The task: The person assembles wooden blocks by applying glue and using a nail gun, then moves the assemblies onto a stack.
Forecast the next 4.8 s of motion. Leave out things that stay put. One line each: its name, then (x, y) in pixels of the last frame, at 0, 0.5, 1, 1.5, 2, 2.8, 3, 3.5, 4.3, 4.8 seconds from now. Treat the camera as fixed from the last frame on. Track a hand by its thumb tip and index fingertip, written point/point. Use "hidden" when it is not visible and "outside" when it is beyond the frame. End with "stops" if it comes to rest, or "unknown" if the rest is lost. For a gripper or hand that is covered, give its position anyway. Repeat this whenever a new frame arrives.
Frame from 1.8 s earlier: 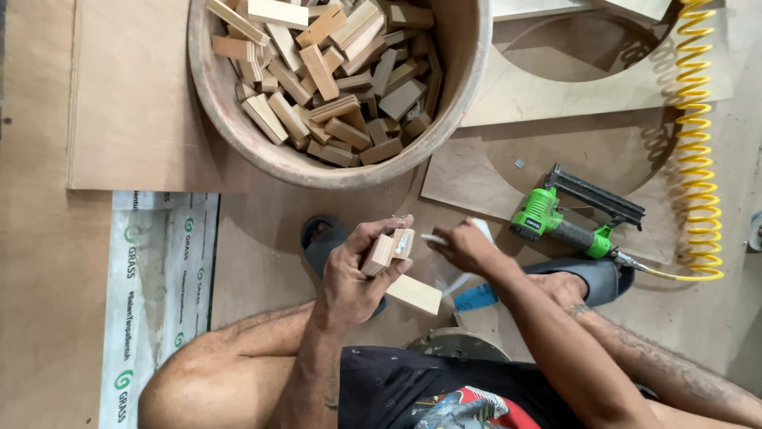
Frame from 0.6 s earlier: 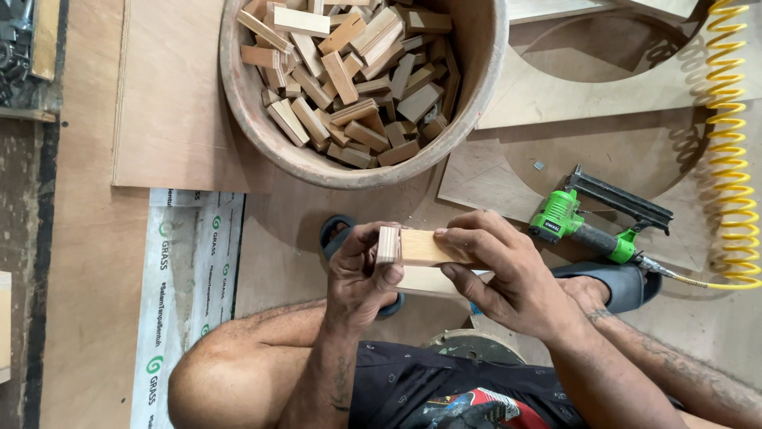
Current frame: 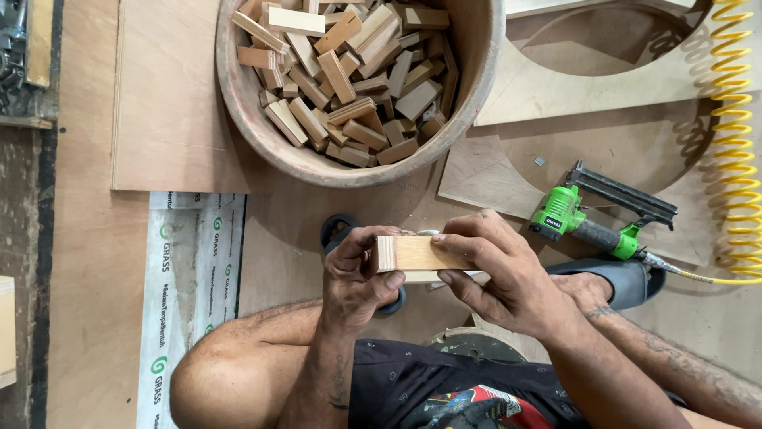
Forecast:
L-shaped plywood block assembly: (393, 261) (392, 261) (390, 262) (397, 256) (483, 194) stops
small plywood block: (430, 253) (436, 255) (436, 256) (437, 246) (496, 191) stops
left hand: (405, 274)/(394, 234) (409, 280)/(396, 232) (409, 280)/(395, 242) (426, 274)/(406, 235) (495, 202)/(499, 179) (483, 201)/(487, 177) (477, 200)/(484, 177) (477, 199)/(484, 177) (482, 197)/(489, 177) (483, 199)/(493, 177)
right hand: (443, 273)/(434, 247) (449, 273)/(436, 243) (448, 271)/(435, 245) (450, 264)/(438, 242) (492, 201)/(492, 178) (486, 202)/(498, 179) (487, 202)/(498, 178) (486, 207)/(490, 188) stops

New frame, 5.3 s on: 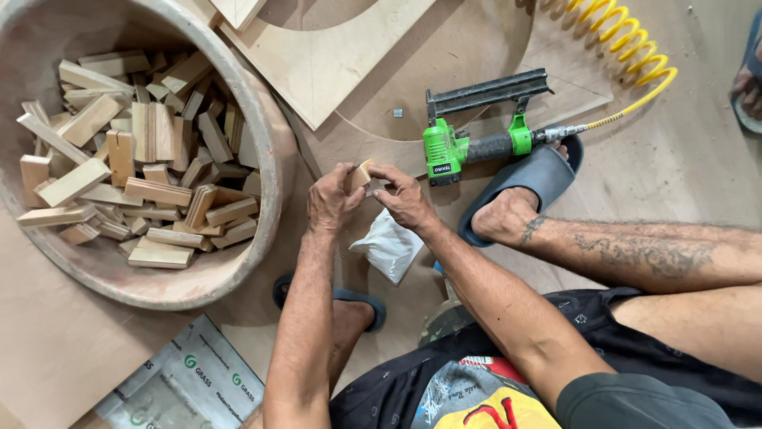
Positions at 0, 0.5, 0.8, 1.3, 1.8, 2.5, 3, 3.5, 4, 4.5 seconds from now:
L-shaped plywood block assembly: (358, 180) (358, 181) (356, 180) (357, 181) (361, 178) (361, 178) (363, 174) (367, 170) (377, 157) (368, 161)
green pneumatic nail gun: (480, 131) (480, 131) (480, 131) (480, 131) (480, 131) (480, 131) (477, 133) (442, 141) (373, 151) (368, 152)
yellow coiled air hose: (621, 33) (621, 33) (621, 33) (621, 33) (621, 33) (621, 33) (621, 33) (484, 56) (388, 72) (378, 60)
left hand: (364, 188)/(353, 168) (363, 186)/(358, 164) (360, 188)/(356, 166) (363, 187)/(356, 166) (365, 185)/(357, 163) (366, 185)/(357, 164) (369, 184)/(360, 159) (377, 177)/(365, 167) (378, 165)/(374, 160) (359, 164)/(368, 166)
right hand: (373, 192)/(365, 168) (368, 181)/(353, 160) (372, 177)/(356, 161) (373, 177)/(355, 161) (371, 192)/(364, 164) (372, 194)/(365, 170) (473, 162)/(473, 115) (464, 156)/(462, 142) (402, 178)/(414, 158) (392, 178)/(405, 157)

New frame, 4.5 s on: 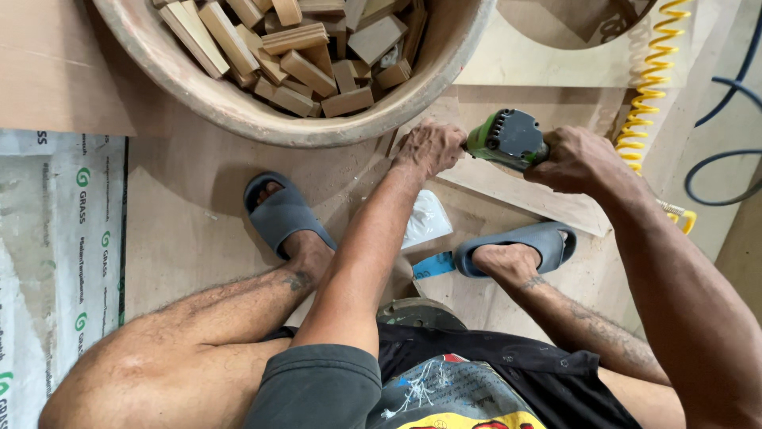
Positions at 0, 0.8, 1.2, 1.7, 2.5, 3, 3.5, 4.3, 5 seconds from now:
L-shaped plywood block assembly: (460, 145) (458, 147) (456, 145) (468, 165) (531, 190) (582, 196) (589, 229) (628, 218) (599, 236)
small plywood block: hidden hidden hidden (496, 154) (569, 176) (626, 211) (637, 215) (709, 206) (673, 203)
green pneumatic nail gun: (516, 142) (514, 146) (537, 157) (539, 187) (604, 212) stops
yellow coiled air hose: (648, 95) (649, 100) (653, 104) (651, 141) (708, 144) stops
left hand: (451, 141)/(454, 149) (454, 152)/(455, 147) (453, 158)/(456, 145) (473, 159)/(467, 137) (535, 184)/(532, 137) (585, 231)/(589, 190) (586, 229)/(607, 206) unknown
right hand: (525, 176)/(532, 169) (531, 179)/(549, 173) (546, 191)/(552, 171) (519, 215)/(536, 178) (564, 197)/(574, 162) (597, 227)/(630, 185) (627, 232)/(638, 195) (696, 231)/(731, 173) (683, 227)/(691, 171)

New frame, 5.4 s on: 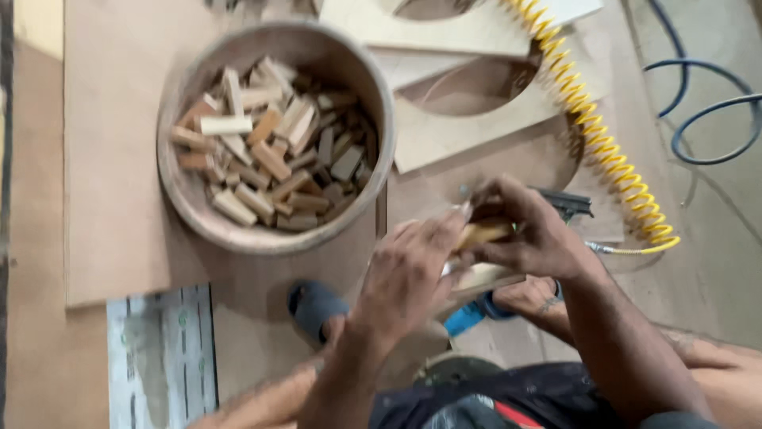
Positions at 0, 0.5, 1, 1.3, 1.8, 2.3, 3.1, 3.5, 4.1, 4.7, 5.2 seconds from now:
L-shaped plywood block assembly: (467, 265) (360, 273) (337, 283) (346, 293) (361, 320) (364, 322) (357, 307) (355, 304) (354, 295) (363, 282) (364, 281)
small plywood block: (482, 234) (332, 234) (314, 242) (332, 245) (365, 265) (369, 268) (349, 257) (345, 257) (340, 255) (353, 256) (355, 254)
white plastic glue bag: (423, 288) (423, 288) (447, 296) (423, 275) (435, 291) (448, 287) (468, 316) (473, 312) (424, 276) stops
left hand: (465, 259)/(462, 218) (332, 254)/(331, 218) (315, 261)/(318, 230) (326, 262)/(338, 231) (353, 275)/(375, 250) (356, 276)/(380, 252) (338, 269)/(355, 240) (336, 268)/(350, 239) (335, 268)/(344, 239) (344, 264)/(357, 238) (347, 263)/(358, 237)
right hand: (466, 252)/(469, 207) (421, 245)/(424, 233) (406, 291)/(414, 286) (402, 257)/(409, 251) (395, 274)/(389, 266) (401, 275)/(398, 267) (403, 318)/(396, 311) (406, 310)/(399, 306) (404, 281)/(400, 264) (374, 251)/(374, 247) (382, 244)/(386, 248)

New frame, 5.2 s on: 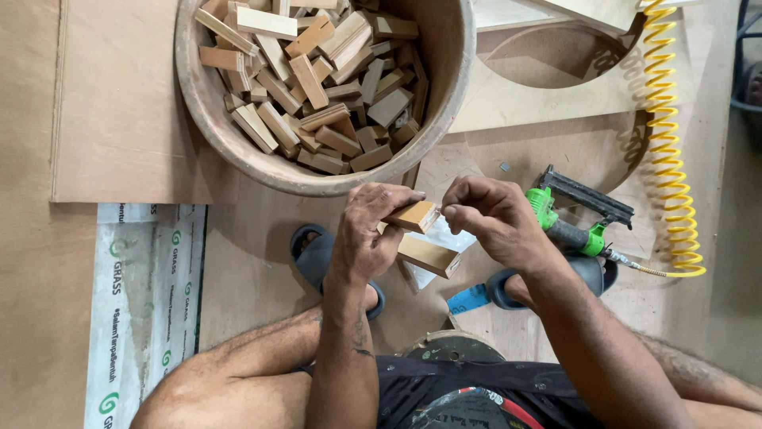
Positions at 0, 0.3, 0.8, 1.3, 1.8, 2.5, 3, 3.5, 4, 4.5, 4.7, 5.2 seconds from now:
L-shaped plywood block assembly: (414, 248) (410, 246) (401, 239) (444, 205) (469, 190) (454, 195) (454, 195) hidden hidden hidden hidden hidden
small plywood block: (412, 216) (406, 213) (390, 200) (411, 205) (451, 186) hidden hidden hidden hidden hidden hidden hidden
orange-faced plywood block: hidden hidden hidden (310, 117) (326, 113) (511, 149) (539, 202) (612, 246) (623, 208) (572, 182) (555, 188) (496, 183)
left hand: (397, 223)/(422, 198) (394, 221)/(418, 196) (384, 213)/(397, 184) (388, 214)/(383, 175) (330, 134)/(324, 113) (474, 170)/(468, 155) (498, 200)/(492, 186) (554, 217)/(536, 198) (593, 197)/(579, 178) (548, 174)/(528, 156) (545, 189)/(521, 167) (481, 159)/(509, 137)
right hand: (445, 212)/(448, 218) (443, 214)/(445, 214) (460, 214)/(450, 188) (460, 219)/(457, 191) (475, 206)/(480, 187) (523, 161)/(518, 131) (592, 192)/(583, 183) (668, 228)/(665, 205) (690, 194)/(702, 183) (573, 215)/(563, 209) (537, 247)/(546, 198) (514, 229)/(541, 171)

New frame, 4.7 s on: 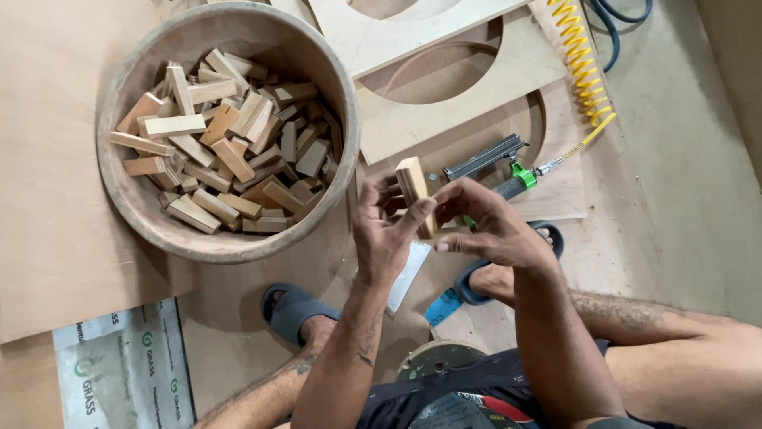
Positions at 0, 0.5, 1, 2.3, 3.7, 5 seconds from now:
orange-faced plywood block: (416, 198) (375, 207) (421, 204) (408, 213) stops
left hand: (423, 198)/(402, 185) (363, 190)/(389, 162) (431, 217)/(418, 189) (412, 226)/(404, 207) stops
right hand: (435, 248)/(430, 204) (411, 239)/(413, 185) (465, 168)/(462, 178) (408, 218)/(411, 210) (412, 213)/(414, 217) (407, 225)/(406, 207)

